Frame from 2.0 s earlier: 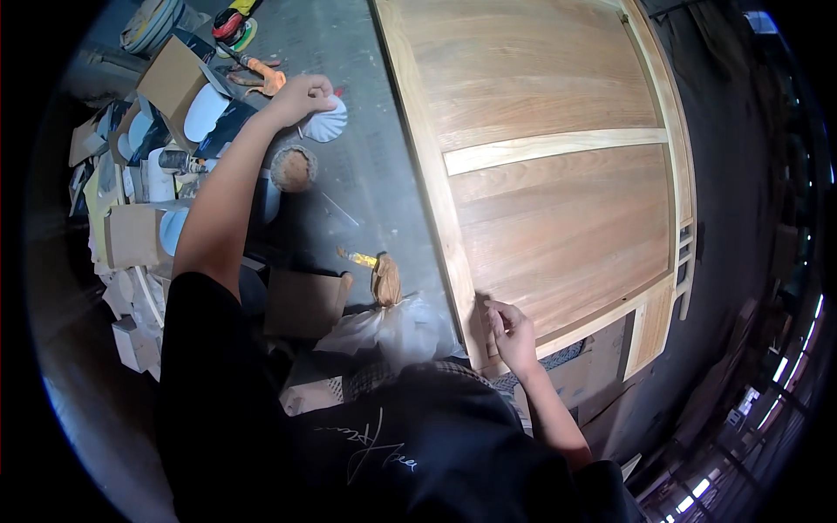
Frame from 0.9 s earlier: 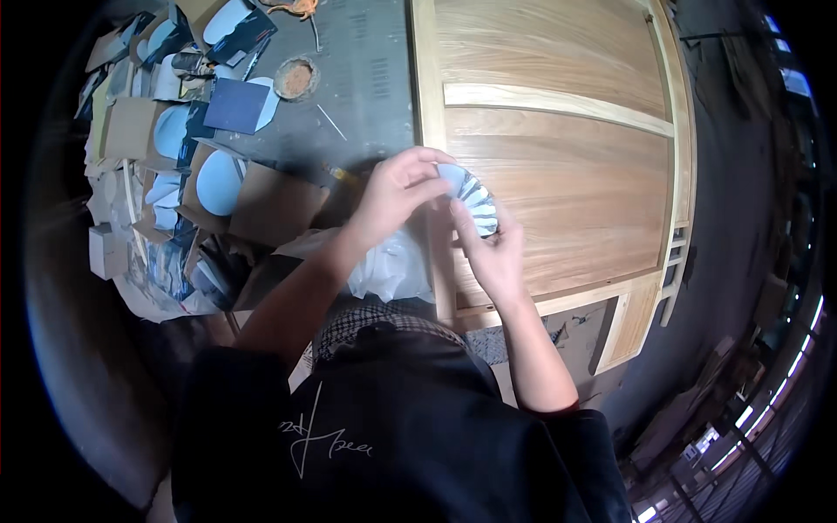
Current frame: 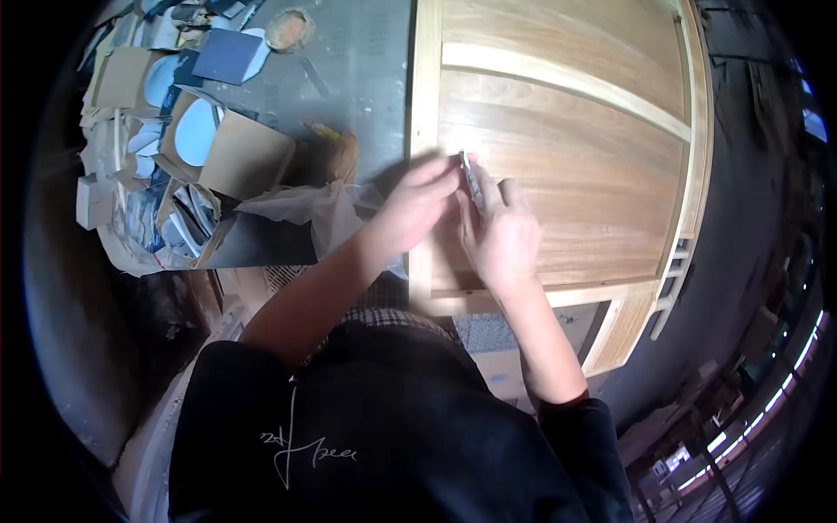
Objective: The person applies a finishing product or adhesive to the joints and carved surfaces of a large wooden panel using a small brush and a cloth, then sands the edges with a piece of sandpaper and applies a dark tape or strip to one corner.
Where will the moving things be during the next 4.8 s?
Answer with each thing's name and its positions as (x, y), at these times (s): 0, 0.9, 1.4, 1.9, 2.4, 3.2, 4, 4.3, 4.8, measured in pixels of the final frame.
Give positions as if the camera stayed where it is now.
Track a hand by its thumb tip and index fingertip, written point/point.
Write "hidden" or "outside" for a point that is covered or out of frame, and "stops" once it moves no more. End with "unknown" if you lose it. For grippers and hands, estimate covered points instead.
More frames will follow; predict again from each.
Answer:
folded pale blue sandpaper disc: (471, 182) (441, 171) (442, 168) (446, 151) (447, 79) (439, 66) (447, 21) outside outside
left hand: (456, 167)/(473, 153) (419, 149)/(428, 119) (420, 140)/(429, 129) (425, 125)/(437, 118) (407, 52)/(423, 27) (408, 57)/(426, 27) (407, 63)/(423, 32) (408, 69)/(425, 38) (414, 90)/(430, 52)
right hand: (466, 196)/(477, 167) (431, 181)/(440, 187) (424, 175)/(430, 171) (429, 149)/(434, 142) (447, 94)/(448, 70) (438, 78)/(442, 55) (450, 37)/(452, 22) outside outside

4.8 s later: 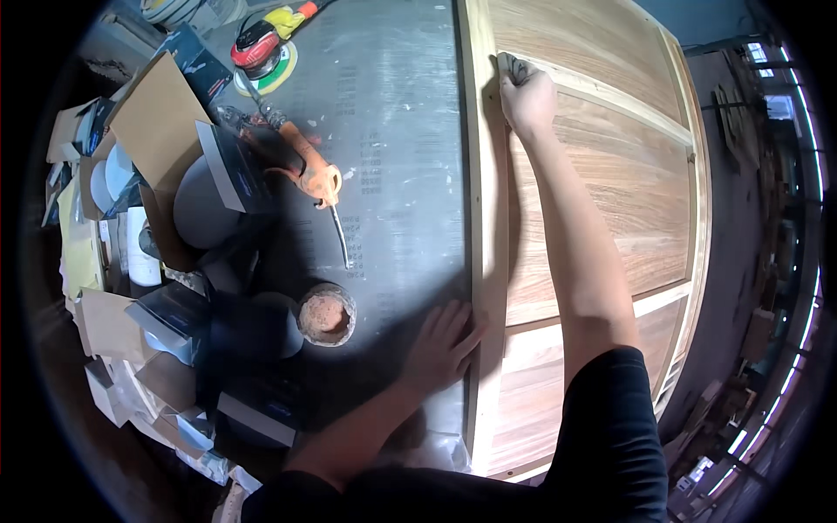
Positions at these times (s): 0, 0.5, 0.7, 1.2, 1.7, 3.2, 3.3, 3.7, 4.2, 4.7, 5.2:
folded pale blue sandpaper disc: (511, 67) (502, 53) (509, 49) (568, 313) (565, 309) (403, 482) (388, 489) (388, 495) (375, 486) (393, 498) (402, 504)
small scraper blade with yellow handle: (394, 413) (394, 413) (394, 413) (394, 413) (394, 413) (394, 413) (394, 413) (371, 384) (466, 426) (481, 402) (488, 429)
left hand: (468, 354)/(486, 321) (469, 353)/(482, 327) (473, 347)/(491, 321) (505, 163)/(487, 109) (504, 144)/(493, 95) (386, 468)/(389, 469) (372, 475)/(374, 476) (376, 480)/(383, 479) (363, 473)/(368, 476) (378, 486)/(382, 487) (390, 492)/(393, 492)
right hand: (504, 71)/(508, 72) (495, 53)/(499, 55) (505, 60)/(508, 61) (562, 305)/(563, 302) (562, 303)/(563, 298) (430, 478)/(423, 461) (417, 437)/(419, 428) (389, 388)/(391, 375) (461, 435)/(466, 426) (481, 419)/(486, 399) (501, 436)/(500, 421)

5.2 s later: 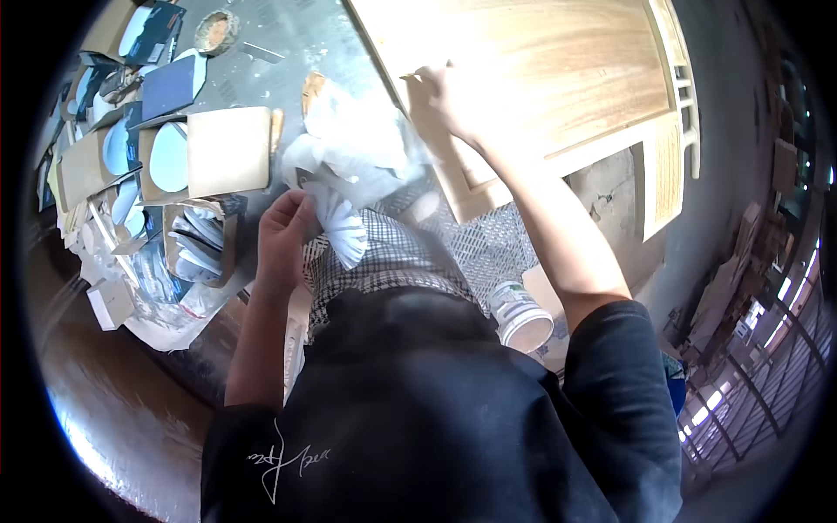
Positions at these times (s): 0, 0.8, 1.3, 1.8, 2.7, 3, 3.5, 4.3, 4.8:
folded pale blue sandpaper disc: (339, 225) (452, 248) (453, 239) (484, 205) (449, 215) (456, 203) (461, 209) (640, 180) (655, 144)
small scraper blade with yellow handle: (413, 77) (426, 214) (424, 229) (420, 236) (436, 224) (438, 222) (434, 225) (410, 228) (576, 111)
left hand: (311, 199)/(316, 198) (435, 230)/(451, 228) (431, 226)/(436, 222) (440, 224)/(427, 216) (453, 212)/(441, 205) (454, 210)/(440, 205) (453, 214)/(438, 208) (435, 218)/(420, 209) (572, 129)/(583, 119)
right hand: (438, 85)/(429, 70) (479, 239)/(465, 213) (453, 241)/(452, 230) (502, 202)/(485, 195) (471, 204)/(456, 202) (474, 200)/(452, 197) (480, 200)/(459, 199) (638, 184)/(637, 181) (654, 147)/(655, 144)

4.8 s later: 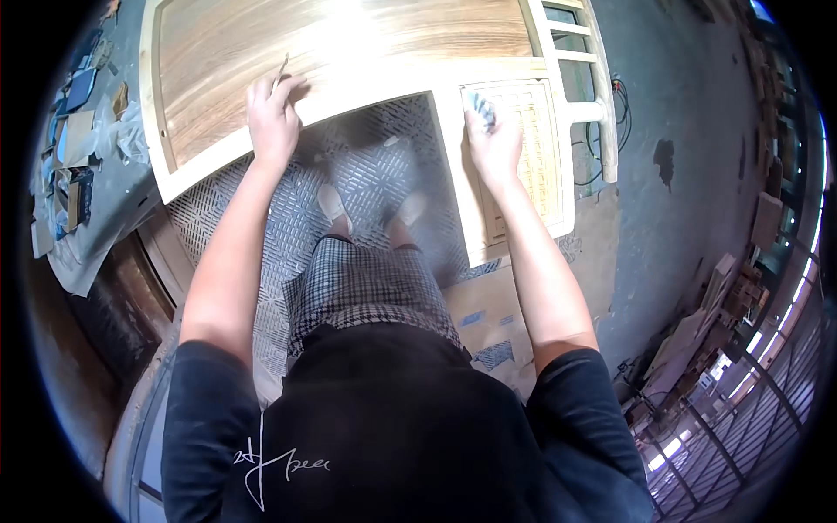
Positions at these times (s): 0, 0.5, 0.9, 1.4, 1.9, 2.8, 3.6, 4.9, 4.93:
folded pale blue sandpaper disc: (480, 110) (469, 162) (453, 133) (430, 95) (499, 88) (564, 98) (574, 193) (569, 232) (569, 235)
small scraper blade with yellow handle: (281, 71) (280, 63) (271, 62) (279, 62) (278, 65) (275, 63) (266, 68) (272, 53) (274, 52)
left hand: (286, 94)/(299, 79) (291, 88)/(302, 74) (285, 85)/(287, 69) (291, 87)/(293, 73) (290, 88)/(292, 74) (286, 86)/(291, 71) (283, 87)/(288, 75) (287, 74)/(288, 63) (289, 73)/(290, 61)
right hand: (473, 112)/(485, 112) (470, 167)/(470, 158) (499, 213)/(491, 195) (457, 95)/(434, 84) (525, 92)/(507, 82) (557, 104)/(559, 100) (580, 195)/(579, 188) (572, 243)/(572, 234) (574, 245)/(573, 236)

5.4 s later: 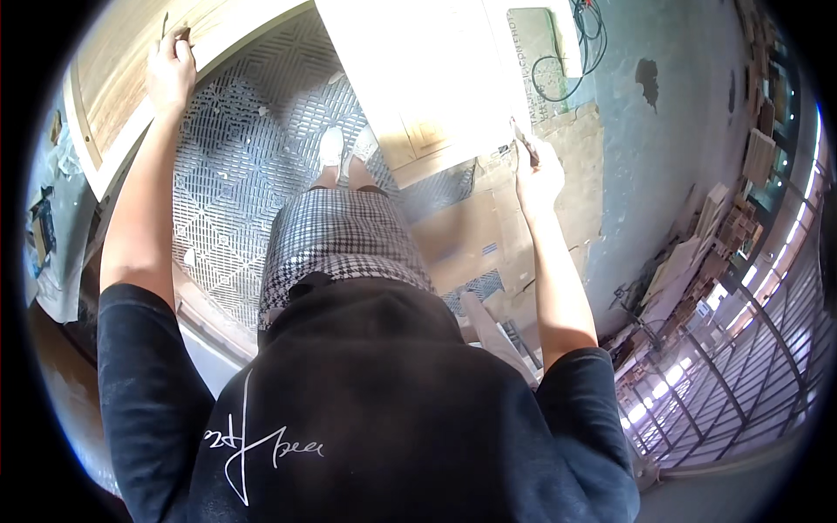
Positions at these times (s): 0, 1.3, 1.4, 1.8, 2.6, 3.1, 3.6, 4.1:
folded pale blue sandpaper disc: (524, 140) (387, 206) (384, 207) (354, 244) (329, 252) (332, 161) stops
small scraper blade with yellow handle: (165, 26) (359, 174) (355, 180) (353, 191) (376, 199) (429, 118) (418, 109) (414, 104)
left hand: (181, 37)/(183, 27) (375, 202)/(376, 196) (373, 203)/(374, 202) (356, 222)/(358, 229) (335, 232)/(341, 248) (325, 146)/(331, 131) (325, 146)/(324, 152) (325, 149)/(323, 154)
right hand: (523, 148)/(526, 139) (381, 207)/(387, 197) (379, 209)/(380, 197) (371, 196)/(358, 188) (375, 197)/(376, 193) (424, 116)/(431, 110) (410, 108)/(414, 102) (406, 103)/(413, 97)

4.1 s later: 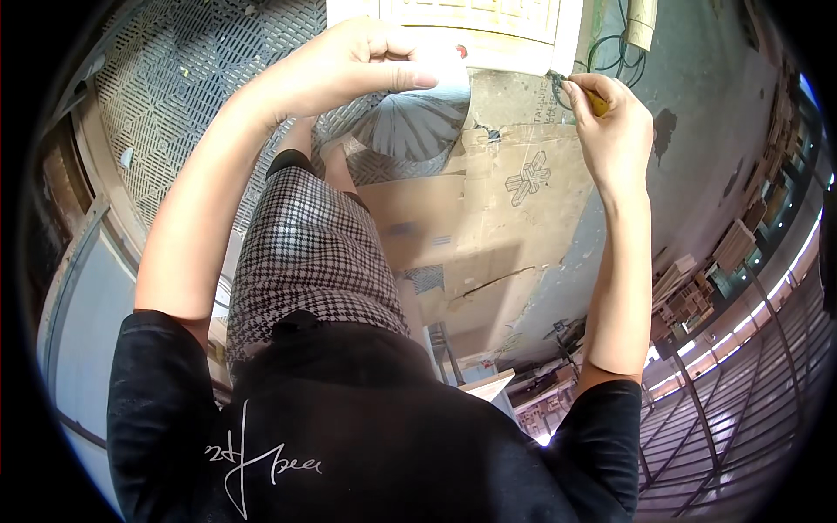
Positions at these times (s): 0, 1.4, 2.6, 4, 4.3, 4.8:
folded pale blue sandpaper disc: (418, 115) (424, 110) (429, 106) (433, 110) (430, 188) (481, 165)
small scraper blade with yellow handle: (579, 92) (580, 85) (545, 90) (548, 101) (482, 110) (455, 66)
left hand: (428, 82)/(409, 89) (429, 82)/(418, 85) (439, 78)/(430, 81) (434, 81)/(426, 82) (442, 169)/(441, 161) (478, 144)/(487, 130)
right hand: (572, 84)/(578, 81) (576, 79)/(580, 79) (540, 90)/(543, 95) (550, 100)/(555, 106) (475, 115)/(484, 110) (509, 160)/(493, 130)

